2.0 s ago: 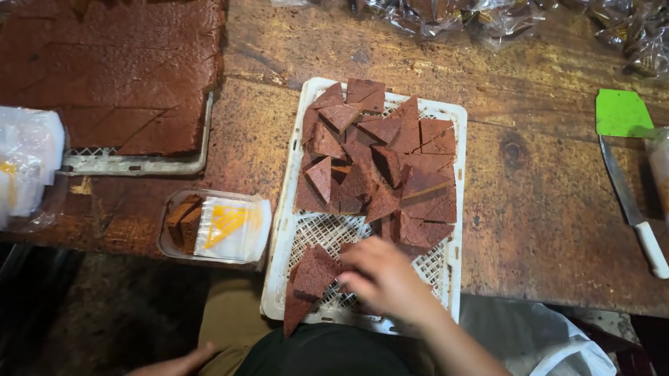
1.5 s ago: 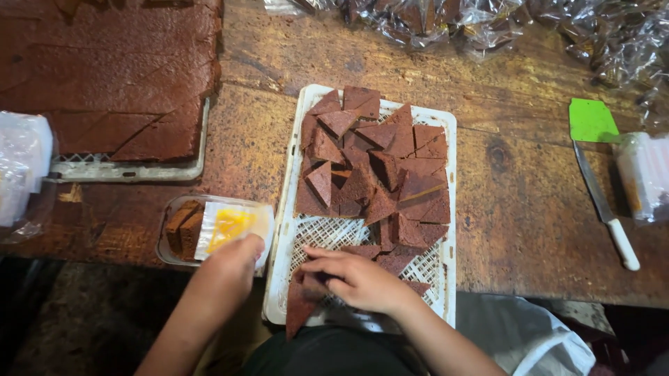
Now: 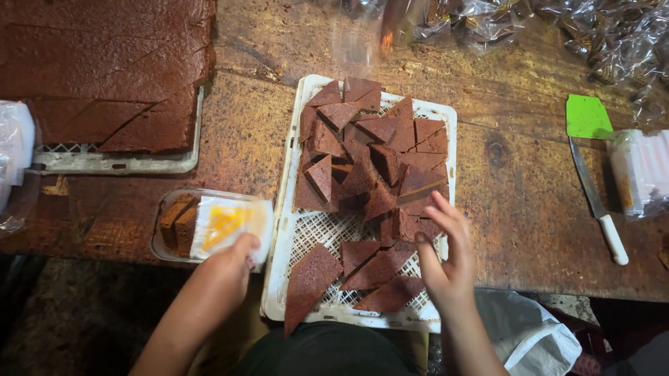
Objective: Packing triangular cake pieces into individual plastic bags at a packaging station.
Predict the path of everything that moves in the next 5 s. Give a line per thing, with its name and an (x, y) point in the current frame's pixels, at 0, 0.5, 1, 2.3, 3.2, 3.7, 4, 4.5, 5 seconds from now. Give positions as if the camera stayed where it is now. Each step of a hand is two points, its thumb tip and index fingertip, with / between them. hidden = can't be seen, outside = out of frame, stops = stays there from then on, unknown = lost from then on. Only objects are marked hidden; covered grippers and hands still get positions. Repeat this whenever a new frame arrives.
triangular cake piece: (389, 229) (391, 249) (332, 255) hidden hidden hidden hidden hidden hidden
triangular cake piece: (358, 254) (358, 254) hidden (375, 178) hidden hidden hidden hidden hidden
large triangular cake piece: (310, 282) (310, 282) (310, 282) (310, 282) (330, 247) (330, 257) (342, 267) hidden hidden
triangular cake piece: hidden hidden hidden hidden hidden hidden hidden (316, 273) (344, 254)
clear bag with yellow print: (234, 227) (238, 225) (331, 259) hidden hidden hidden hidden hidden hidden
clear bag with yellow print: hidden hidden hidden (236, 228) (300, 240) (321, 269) (342, 258) hidden hidden
clear bag with yellow print: hidden hidden hidden hidden (233, 230) (233, 230) (233, 230) (238, 225) (255, 229)
left hand: (243, 266)/(255, 251) (235, 253)/(245, 236) (348, 303)/(363, 287) (276, 250)/(285, 244) (321, 285)/(337, 268) (313, 275)/(337, 249) (332, 308)/(367, 291) (242, 253)/(256, 237) (285, 268)/(303, 230)
right hand: (421, 236)/(425, 210) (402, 243)/(393, 244) (324, 268)/(316, 232) (402, 254)/(389, 206) (332, 253)/(333, 234) (376, 278)/(344, 253) (359, 279)/(342, 240) (325, 293)/(313, 243) (351, 260)/(370, 247)

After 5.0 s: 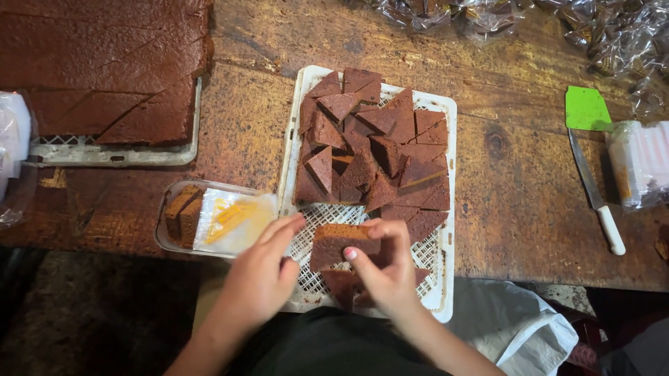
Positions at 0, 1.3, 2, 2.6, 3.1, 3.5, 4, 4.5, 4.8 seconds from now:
triangular cake piece: (341, 285) (318, 259) hidden hidden hidden hidden hidden hidden hidden
long triangular cake piece: (388, 259) (388, 259) (388, 259) (390, 250) (434, 255) (428, 234) (429, 115) hidden hidden
triangular cake piece: (418, 277) (418, 277) (383, 287) stops
small cake wedge: hidden hidden hidden hidden (351, 231) (351, 231) (351, 231) (352, 228) (342, 257)
clear bag with yellow print: hidden hidden (240, 218) (240, 217) (245, 218) (268, 219) (375, 130) hidden hidden
clear bag with yellow print: hidden hidden hidden hidden hidden hidden (236, 218) (250, 214) (274, 215)
left hand: (286, 260)/(304, 222) (284, 269)/(309, 235) (261, 250)/(253, 250) (255, 247)/(253, 246) (249, 246)/(253, 242) (292, 261)/(314, 227) (272, 238)/(275, 219) (258, 240)/(264, 232) (312, 267)/(335, 228)
right hand: (352, 251)/(371, 238) (342, 277)/(328, 261) (402, 307)/(394, 277) (393, 266)/(395, 252) (417, 267)/(404, 240) (384, 279)/(385, 256) (407, 233)/(403, 202) (366, 232)/(357, 221) (341, 275)/(337, 247)

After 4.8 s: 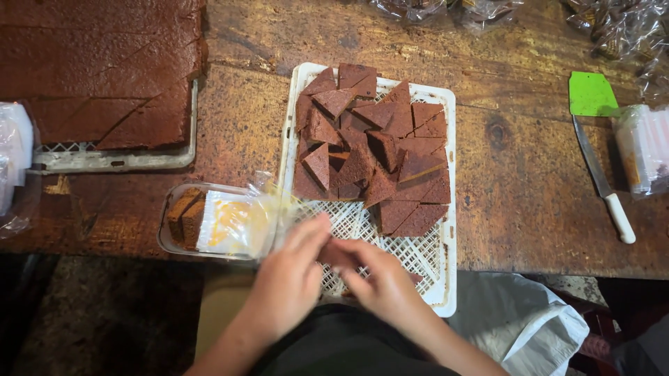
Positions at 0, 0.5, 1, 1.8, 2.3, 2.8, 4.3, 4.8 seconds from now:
triangular cake piece: (375, 284) (375, 286) (374, 288) (387, 248) (404, 236) (366, 251) hidden hidden
small cake wedge: (338, 254) (342, 269) hidden hidden hidden hidden hidden hidden
triangular cake piece: hidden hidden hidden hidden hidden hidden (355, 266) (387, 263)
clear bag with yellow print: (270, 214) (346, 253) hidden hidden hidden hidden hidden hidden
clear bag with yellow print: hidden (236, 223) (236, 218) (338, 241) (324, 254) (363, 251) hidden hidden
clear bag with yellow print: hidden hidden hidden (237, 222) (237, 222) (237, 222) (238, 218) (362, 234)
left hand: (309, 264)/(332, 224) (326, 275)/(347, 242) (255, 232)/(262, 244) (351, 285)/(371, 268) (346, 289)/(366, 263) (360, 313)/(390, 291) (261, 251)/(266, 237) (331, 278)/(308, 244)
right hand: (339, 271)/(335, 243) (358, 285)/(351, 279) (401, 275)/(372, 256) (383, 248)/(389, 238) (416, 240)/(417, 228) (373, 265)/(373, 245) (350, 280)/(341, 222) (393, 252)/(380, 253)

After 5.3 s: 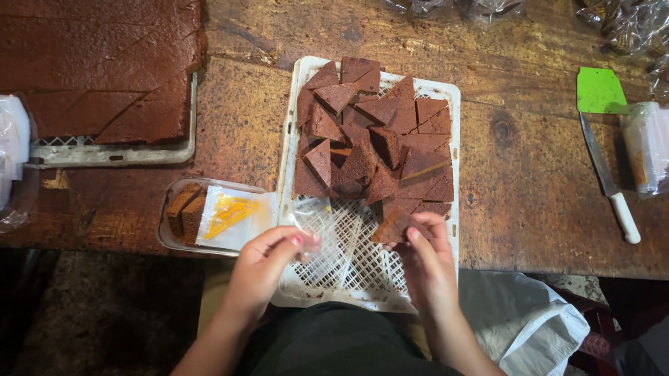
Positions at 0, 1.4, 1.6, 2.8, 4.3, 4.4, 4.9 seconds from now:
triangular cake piece: (360, 164) (300, 229) (295, 232) hidden hidden hidden hidden
triangular cake piece: (383, 185) (383, 185) (383, 185) (313, 228) hidden hidden hidden
triangular cake piece: (319, 161) (319, 161) (319, 161) (319, 161) (316, 10) hidden hidden
clear bag with yellow print: (235, 219) (235, 210) (251, 208) hidden hidden hidden hidden
clear bag with yellow print: hidden hidden hidden (313, 232) (327, 11) hidden hidden
left hand: (301, 239)/(312, 239) (252, 251)/(269, 215) (279, 248)/(297, 209) (308, 292)/(337, 267) (277, 272)/(296, 256) (278, 274)/(297, 261) (280, 277)/(298, 264)
right hand: (409, 234)/(414, 222) (300, 242)/(297, 224) (306, 251)/(293, 232) (328, 248)/(328, 233) (368, 212)/(359, 180) (365, 210)/(361, 186) (376, 208)/(364, 173)

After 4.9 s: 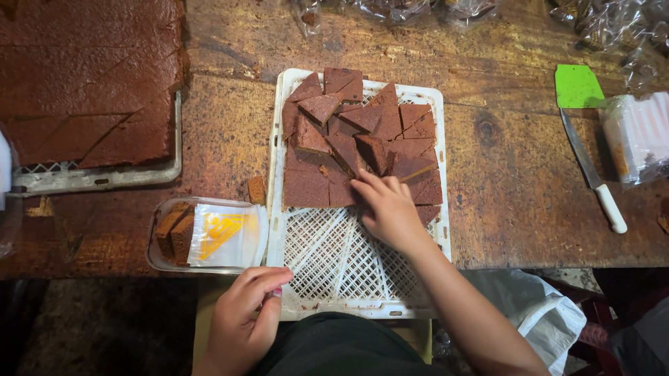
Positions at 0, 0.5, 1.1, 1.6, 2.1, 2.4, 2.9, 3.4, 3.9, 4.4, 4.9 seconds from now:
square cake piece: (344, 193) (345, 199) (391, 215) (345, 258) (321, 273) (322, 260) (334, 256) (336, 257) (331, 257) stops
left hand: (273, 293)/(290, 278) (270, 296)/(287, 280) (277, 291)/(295, 277) (310, 269)/(312, 244) (316, 275)/(315, 249) (314, 266)/(303, 241) (305, 259)/(309, 241) (310, 260)/(305, 249) (315, 268)/(305, 255) (311, 264)/(302, 253) (310, 265)/(302, 254)
right hand: (366, 215)/(352, 181) (355, 217)/(335, 181) (422, 224)/(379, 195) (378, 263)/(341, 248) (337, 298)/(324, 249) (339, 286)/(333, 243) (344, 264)/(350, 243) (347, 264)/(350, 245) (355, 266)/(346, 248) (366, 262)/(353, 249) (353, 262)/(351, 246)

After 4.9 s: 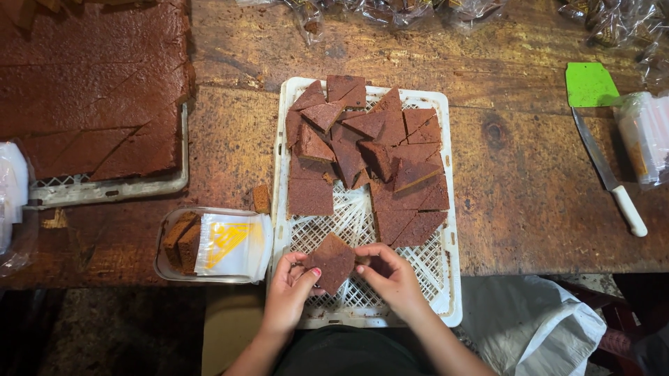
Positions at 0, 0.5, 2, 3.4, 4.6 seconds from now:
square cake piece: (330, 263) (331, 262) (330, 261) (555, 215) (584, 244)
left hand: (315, 272)/(308, 261) (314, 272)/(307, 261) (315, 271)/(306, 261) (316, 283)/(330, 273) (318, 286)/(330, 278)
right hand: (358, 269)/(355, 253) (370, 263)/(370, 244) (361, 259)/(351, 248) (525, 209)/(584, 213) (347, 176)/(349, 142)

